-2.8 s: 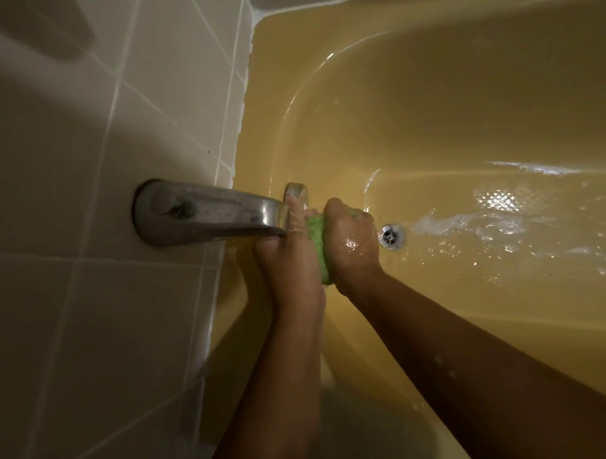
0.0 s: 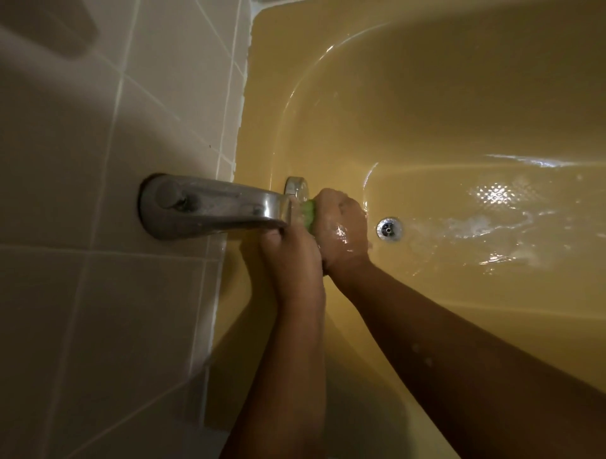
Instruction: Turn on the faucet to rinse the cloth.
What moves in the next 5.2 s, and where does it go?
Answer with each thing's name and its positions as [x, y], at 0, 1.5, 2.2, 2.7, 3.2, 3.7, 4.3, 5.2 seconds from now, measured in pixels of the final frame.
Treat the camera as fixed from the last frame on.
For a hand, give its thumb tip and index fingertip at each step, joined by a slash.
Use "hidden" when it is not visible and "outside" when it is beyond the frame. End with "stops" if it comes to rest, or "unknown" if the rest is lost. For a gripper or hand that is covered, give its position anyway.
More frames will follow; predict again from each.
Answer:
green cloth: [308, 215] [307, 216] [326, 225] [306, 219] [310, 223] [313, 226] [302, 203] [408, 99]
left hand: [294, 206]/[303, 206] [284, 206]/[303, 190] [294, 181]/[299, 186] [288, 208]/[293, 199] [283, 219]/[297, 234] [282, 203]/[287, 199] [298, 203]/[294, 183] [384, 91]/[403, 44]
right hand: [324, 194]/[322, 220] [314, 184]/[294, 178] [317, 172]/[308, 206] [297, 189]/[283, 190] [303, 184]/[309, 224] [317, 185]/[307, 189] [306, 205]/[297, 212] [419, 105]/[377, 71]

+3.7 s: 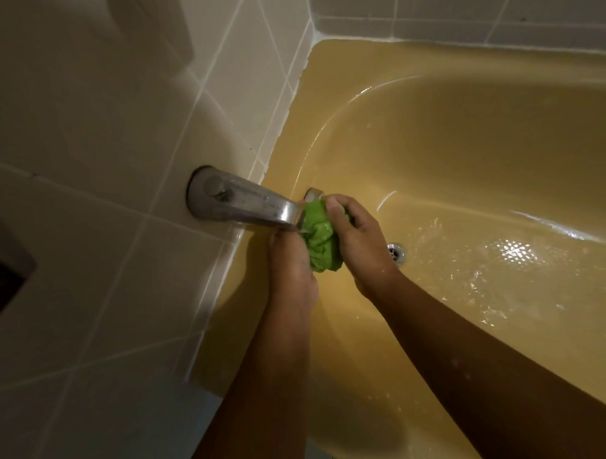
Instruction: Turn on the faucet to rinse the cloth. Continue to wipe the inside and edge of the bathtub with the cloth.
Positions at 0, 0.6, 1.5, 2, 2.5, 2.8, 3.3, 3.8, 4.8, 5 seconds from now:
green cloth: [320, 236] [315, 214] [405, 164] [393, 163] [386, 183] [395, 166] outside [8, 17] outside hidden
left hand: [299, 210]/[304, 207] [312, 214]/[313, 196] [386, 157]/[409, 127] [406, 144]/[428, 162] [376, 156]/[389, 179] [366, 91]/[360, 101] outside [11, 8]/outside [56, 46]/outside unknown
right hand: [331, 203]/[323, 204] [318, 217]/[310, 220] [411, 171]/[392, 135] [423, 144]/[410, 181] [405, 153]/[385, 173] [409, 184]/[415, 126] outside outside outside unknown

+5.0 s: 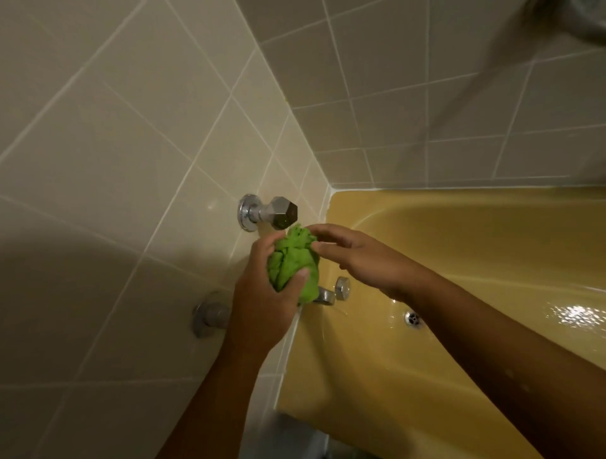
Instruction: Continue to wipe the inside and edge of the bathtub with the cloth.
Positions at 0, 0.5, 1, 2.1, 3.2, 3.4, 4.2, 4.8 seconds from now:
green cloth: [295, 263] [533, 369] outside hidden hidden hidden hidden hidden
left hand: [303, 269]/[283, 233] [519, 324]/[505, 278] outside unknown
right hand: [313, 241]/[300, 234] [546, 288]/[529, 301] unknown

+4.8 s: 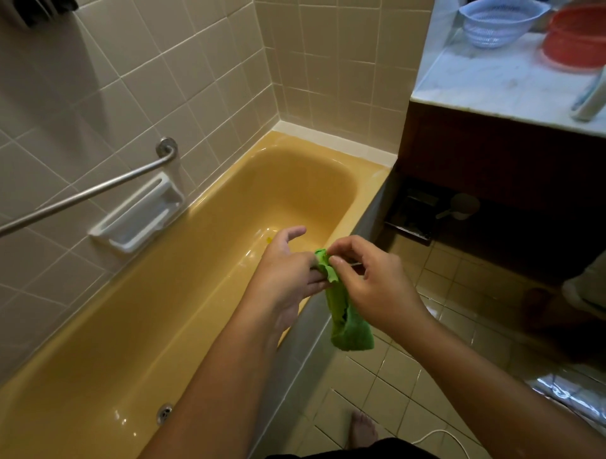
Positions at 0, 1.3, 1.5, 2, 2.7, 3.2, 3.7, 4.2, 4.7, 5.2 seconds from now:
green cloth: [345, 308] [363, 276] [358, 269] [354, 271] [352, 296] [354, 273] [332, 271] [336, 258] [334, 261] [341, 255]
left hand: [318, 263]/[310, 228] [319, 262]/[306, 252] [308, 250]/[301, 235] [305, 257]/[307, 255] [304, 272]/[287, 251] [307, 270]/[304, 236] [296, 228]/[294, 208] [294, 253]/[300, 225] [286, 233]/[297, 232] [282, 224]/[286, 212]
right hand: [332, 260]/[328, 254] [421, 219]/[412, 210] [413, 221]/[406, 207] [386, 266]/[402, 239] [406, 269]/[407, 250] [402, 261]/[427, 208] [372, 263]/[396, 226] [398, 227]/[382, 206] [370, 257]/[371, 246] [387, 229]/[383, 237]

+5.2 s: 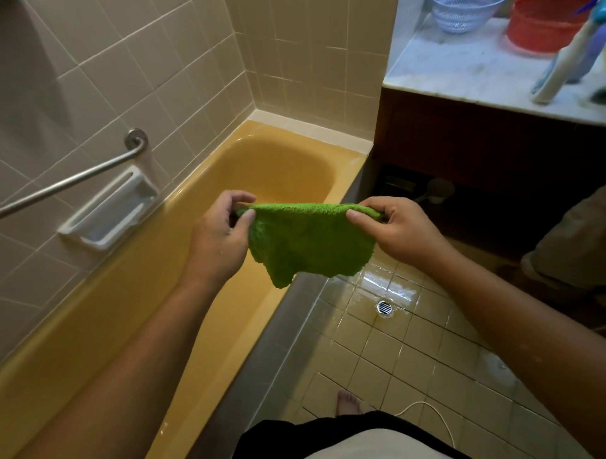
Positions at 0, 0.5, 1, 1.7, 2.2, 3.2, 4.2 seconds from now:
green cloth: [309, 238] [336, 253] [342, 257] [338, 267] [310, 214] [311, 167] [317, 209]
left hand: [250, 211]/[253, 199] [339, 260]/[333, 221] [325, 238]/[322, 210] [341, 278]/[331, 234] [313, 232]/[301, 200] [305, 179]/[301, 165] [314, 219]/[318, 225]
right hand: [352, 212]/[349, 220] [345, 231]/[322, 251] [355, 195]/[340, 202] [347, 272]/[344, 246] [318, 207]/[315, 198] [325, 164]/[313, 161] [315, 204]/[312, 213]

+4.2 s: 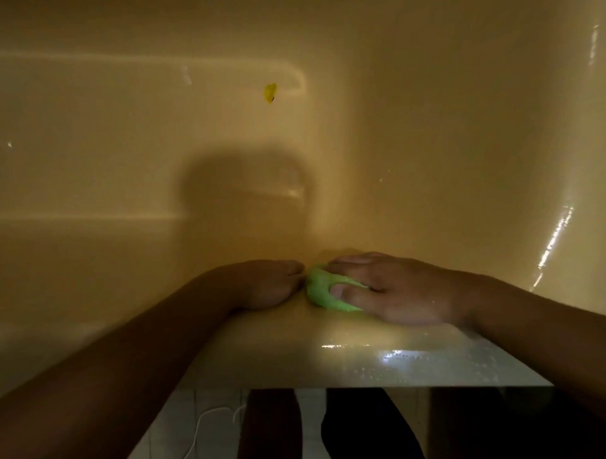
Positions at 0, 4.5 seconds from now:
green cloth: [329, 290] [122, 293]
left hand: [311, 273]/[312, 274] [123, 270]/[140, 258]
right hand: [336, 287]/[320, 265] [121, 295]/[122, 287]

